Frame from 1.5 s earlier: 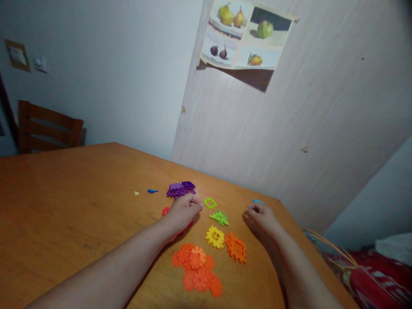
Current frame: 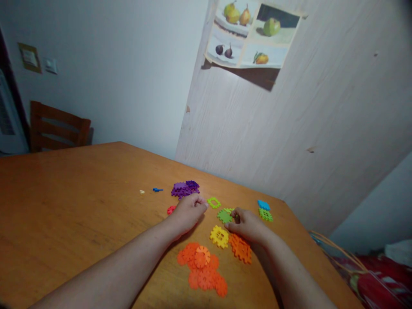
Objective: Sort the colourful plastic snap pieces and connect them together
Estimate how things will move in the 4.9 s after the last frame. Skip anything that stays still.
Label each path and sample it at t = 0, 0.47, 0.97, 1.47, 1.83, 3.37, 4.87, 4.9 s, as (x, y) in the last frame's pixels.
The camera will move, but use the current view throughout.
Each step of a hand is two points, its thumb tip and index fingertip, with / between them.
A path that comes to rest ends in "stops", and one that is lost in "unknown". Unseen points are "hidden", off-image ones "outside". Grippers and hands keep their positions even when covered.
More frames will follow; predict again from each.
green solid square piece: (224, 216) (249, 202) (266, 210) (263, 212) hidden hidden hidden hidden
lime green square frame piece: (214, 203) (214, 203) (214, 203) (214, 203) (214, 203) (250, 214) stops
right hand: (228, 227)/(233, 221) (248, 210)/(254, 212) (266, 212)/(273, 222) (270, 211)/(275, 219) (246, 209)/(245, 207) (256, 213)/(261, 221) (251, 216)/(259, 223) (251, 216)/(259, 223)

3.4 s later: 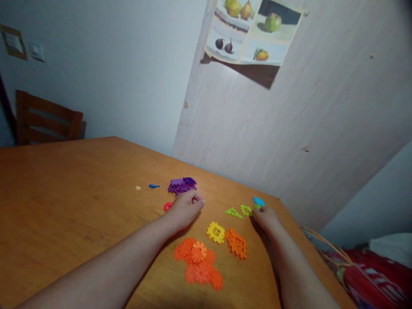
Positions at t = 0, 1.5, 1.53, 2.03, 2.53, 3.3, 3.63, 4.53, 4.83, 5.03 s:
lime green square frame piece: (246, 210) (248, 211) (248, 211) (263, 204) (261, 209) hidden hidden hidden hidden hidden
lime green triangle piece: (233, 212) (233, 212) (233, 212) (233, 212) (233, 212) (249, 200) (263, 207) stops
right hand: (251, 210)/(256, 218) (246, 213)/(254, 219) (246, 212)/(254, 219) (260, 205)/(266, 217) (263, 206)/(268, 212) (254, 211)/(259, 214) (268, 213)/(270, 218) (268, 215)/(270, 219) (269, 213)/(271, 215) (263, 205)/(264, 208)

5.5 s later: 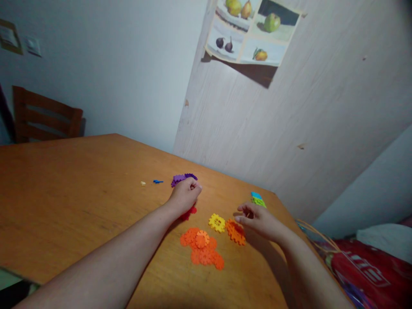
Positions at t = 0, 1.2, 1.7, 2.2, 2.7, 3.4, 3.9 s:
orange square frame piece: (236, 231) (235, 250) (234, 255) (236, 260) (239, 256) (245, 250) (261, 219)
right hand: (238, 219)/(238, 215) (239, 254)/(245, 243) (237, 264)/(239, 248) (245, 275)/(242, 254) (248, 272)/(242, 250) (255, 262)/(252, 252) (261, 220)/(267, 224)

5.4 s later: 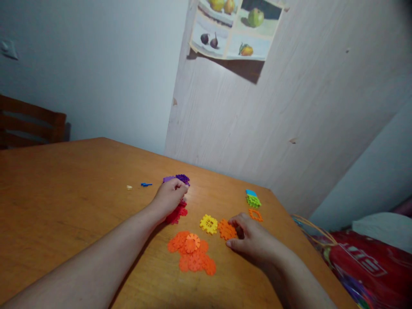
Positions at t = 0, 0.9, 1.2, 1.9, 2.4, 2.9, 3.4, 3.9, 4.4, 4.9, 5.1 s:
orange square grid piece: (227, 229) (251, 228) (249, 228) (256, 210) (254, 211) (254, 212) (254, 212) (254, 212) (254, 212) hidden hidden
orange solid square piece: hidden (226, 228) (226, 228) (226, 228) (226, 228) (226, 228) (237, 227) (236, 226) (261, 210) (255, 210) (255, 213)
right hand: (230, 244)/(230, 230) (252, 233)/(258, 232) (252, 236)/(255, 231) (257, 215)/(262, 216) (255, 216)/(261, 219) (231, 229)/(236, 226) (245, 235)/(239, 228) (240, 234)/(242, 227) (260, 215)/(266, 212) (257, 215)/(262, 213) (259, 215)/(264, 214)

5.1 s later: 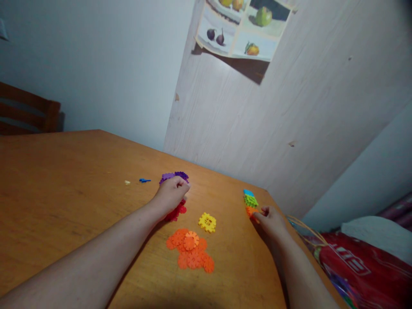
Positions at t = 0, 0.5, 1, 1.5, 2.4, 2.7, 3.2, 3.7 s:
yellow square grid piece: (207, 222) (207, 222) (207, 222) (209, 222) (256, 227) (255, 226) (256, 228) (257, 230)
yellow square grid piece: hidden hidden hidden hidden (208, 224) (208, 224) (208, 224) (221, 229)

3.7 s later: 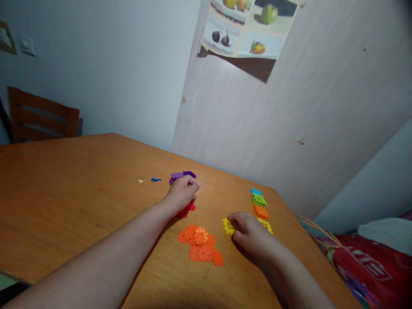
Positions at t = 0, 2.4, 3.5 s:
yellow square grid piece: (229, 226) (264, 223) (264, 226)
left hand: (200, 186)/(195, 189) (195, 178)/(193, 182) (185, 172)/(184, 174)
right hand: (236, 233)/(228, 223) (273, 218)/(277, 223) (211, 235)/(209, 233)

